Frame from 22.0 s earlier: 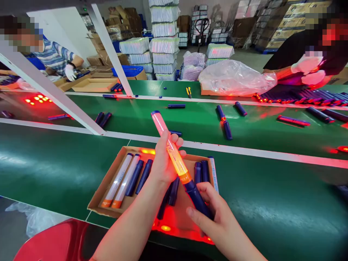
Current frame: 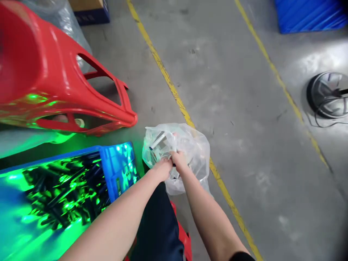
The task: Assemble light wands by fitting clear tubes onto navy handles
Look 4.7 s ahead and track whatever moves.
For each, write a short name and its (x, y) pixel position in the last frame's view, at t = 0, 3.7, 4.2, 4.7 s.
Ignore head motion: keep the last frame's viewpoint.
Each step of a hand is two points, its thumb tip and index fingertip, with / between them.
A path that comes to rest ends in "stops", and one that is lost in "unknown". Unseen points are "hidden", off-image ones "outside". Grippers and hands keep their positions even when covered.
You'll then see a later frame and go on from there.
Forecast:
translucent plastic bag: (177, 156) (197, 149) (186, 149) (188, 177)
clear tube with orange band: hidden hidden (154, 174) outside
left hand: (169, 172)/(173, 166) (150, 182)/(159, 176) (147, 179)/(153, 172) outside

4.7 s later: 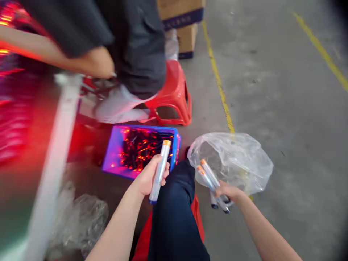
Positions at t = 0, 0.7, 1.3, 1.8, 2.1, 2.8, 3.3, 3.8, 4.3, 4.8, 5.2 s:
clear tube with orange band: (160, 172) hidden hidden outside outside outside hidden hidden hidden hidden hidden

